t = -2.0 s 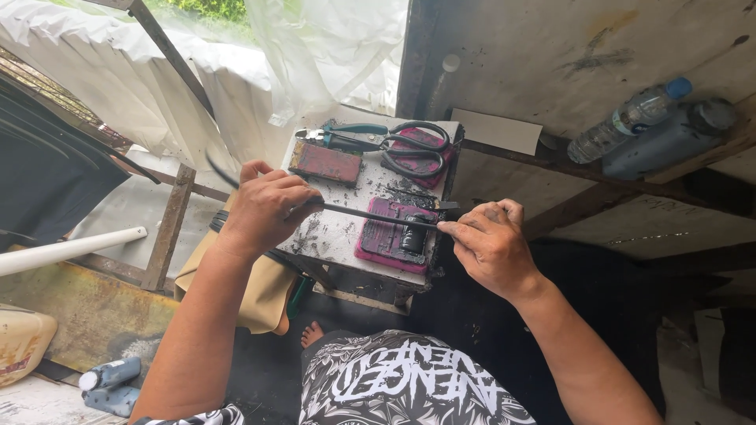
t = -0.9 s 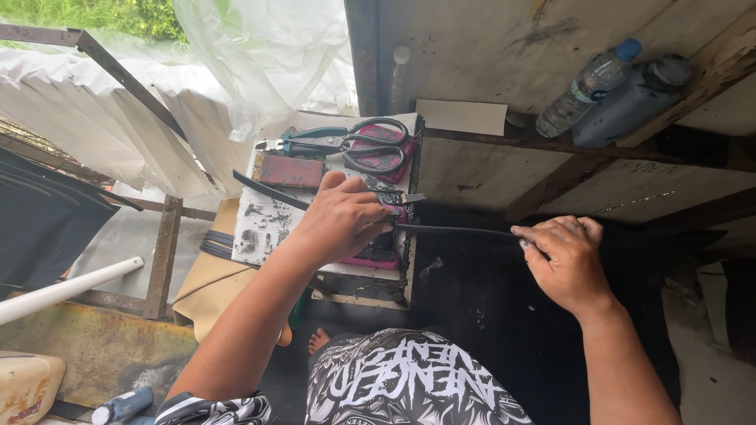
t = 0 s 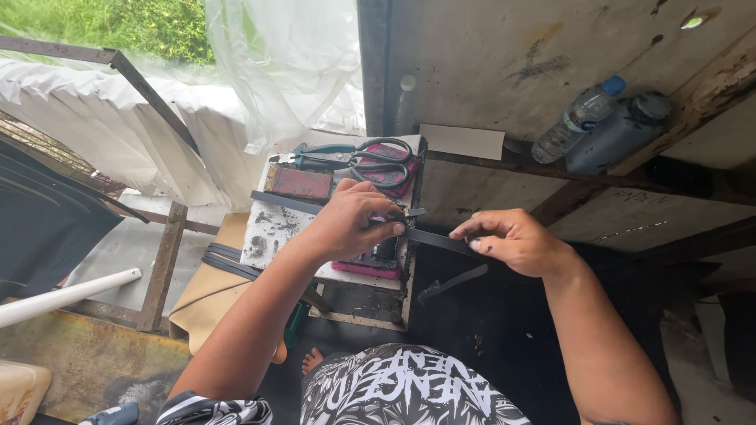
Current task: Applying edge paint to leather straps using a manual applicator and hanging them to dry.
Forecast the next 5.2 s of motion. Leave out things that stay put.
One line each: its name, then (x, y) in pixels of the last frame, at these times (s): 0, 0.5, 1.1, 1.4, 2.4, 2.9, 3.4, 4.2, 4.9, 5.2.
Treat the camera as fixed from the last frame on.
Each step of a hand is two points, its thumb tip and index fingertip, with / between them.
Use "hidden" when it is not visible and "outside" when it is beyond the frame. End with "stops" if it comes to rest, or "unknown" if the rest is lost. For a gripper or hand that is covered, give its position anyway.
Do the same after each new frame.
black leather strap: (449, 243) (373, 224) (327, 222) (328, 226) (453, 247) (470, 248) (463, 242) (364, 224) (326, 224) (356, 230)
left hand: (403, 228)/(398, 221) (301, 218)/(298, 207) (264, 218)/(261, 212) (265, 221)/(265, 216) (362, 231)/(359, 232) (386, 235)/(381, 230) (402, 222)/(395, 219) (285, 216)/(285, 204) (255, 219)/(254, 213) (286, 222)/(283, 218)
right hand: (477, 242)/(454, 235) (435, 232)/(418, 227) (400, 229)/(386, 229) (401, 233)/(388, 232) (506, 257)/(492, 256) (525, 259)/(512, 254) (508, 245)/(489, 241) (437, 234)/(424, 230) (402, 234)/(389, 231) (429, 240)/(416, 239)

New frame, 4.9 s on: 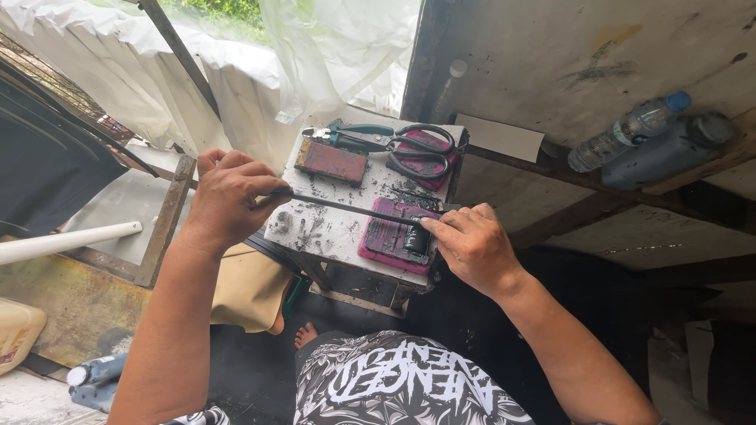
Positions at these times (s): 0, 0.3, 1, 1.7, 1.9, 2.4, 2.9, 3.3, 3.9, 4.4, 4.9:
black leather strap: (360, 210) (390, 220) (488, 249) (521, 258) (538, 264) (585, 277) (635, 306) (668, 289) (701, 302) (730, 344) (737, 350)
left hand: (287, 195)/(287, 189) (318, 202)/(316, 198) (383, 220)/(384, 220) (395, 227)/(389, 226) (413, 232)/(403, 230) (451, 244)/(445, 237) (501, 244)/(491, 233) (510, 253)/(494, 235) (522, 286)/(500, 286) (533, 294)/(503, 288) (545, 301)/(522, 288)
right hand: (438, 230)/(426, 226) (466, 240)/(453, 238) (543, 266)/(529, 264) (571, 273)/(555, 270) (587, 280)/(571, 275) (632, 304)/(622, 293) (682, 341)/(671, 325) (689, 336)/(684, 318) (709, 340)/(709, 325) (751, 383)/(744, 361) outside

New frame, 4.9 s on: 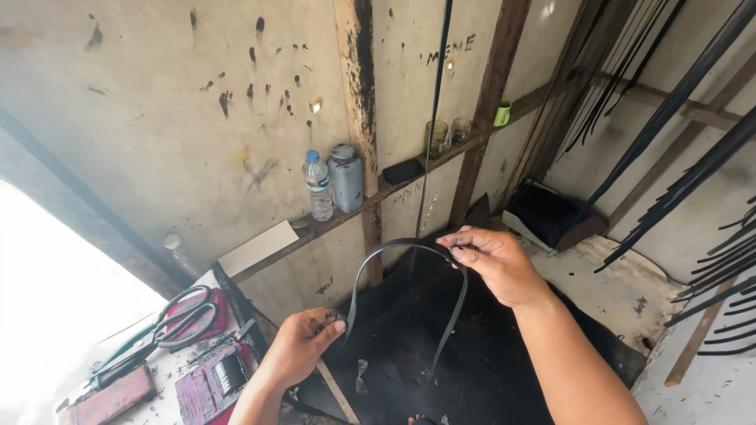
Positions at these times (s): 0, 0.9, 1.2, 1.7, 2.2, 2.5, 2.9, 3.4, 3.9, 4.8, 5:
black leather strap: (428, 244) (449, 255) (482, 271) (573, 241) (627, 203) (638, 160) (662, 110) (708, 71) (734, 54) outside outside
left hand: (345, 320)/(337, 325) (319, 304)/(314, 297) (352, 242)/(338, 245) (582, 193)/(568, 182) (654, 134)/(646, 128) (705, 74)/(702, 62) outside outside outside outside outside
right hand: (455, 251)/(440, 242) (474, 259)/(457, 248) (496, 280)/(486, 275) (576, 243)/(564, 238) (630, 156)/(628, 152) (652, 117)/(654, 110) (719, 52)/(722, 46) outside outside outside outside

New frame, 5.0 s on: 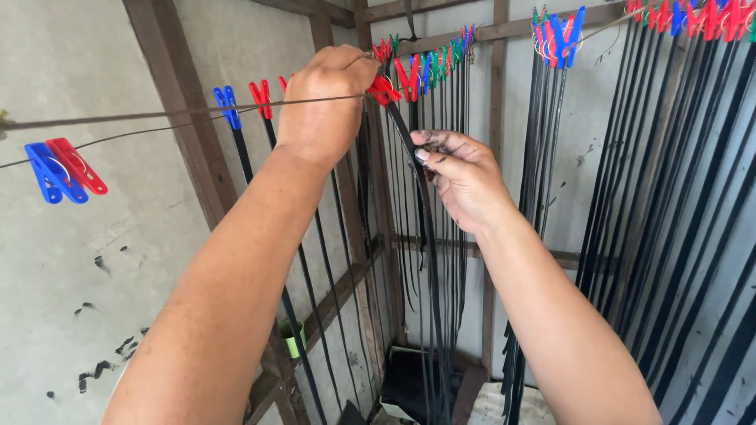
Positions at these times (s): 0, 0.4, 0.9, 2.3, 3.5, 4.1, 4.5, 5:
black leather strap: (433, 272) (431, 269) (413, 258) (404, 272) (424, 245) (425, 246) (424, 252) (430, 265)
red clothespin: (382, 90) (382, 85) (396, 72) (384, 75) (446, 87) stops
left hand: (333, 92)/(370, 69) (348, 78)/(384, 51) (388, 58)/(392, 52) (374, 59)/(383, 47) (316, 155)/(318, 160) (333, 181)/(323, 201) (336, 187)/(321, 216) (339, 203)/(319, 236)
right hand: (422, 156)/(420, 135) (421, 149)/(419, 133) (419, 170)/(415, 157) (427, 323)/(413, 317) (417, 352)/(398, 339) stops

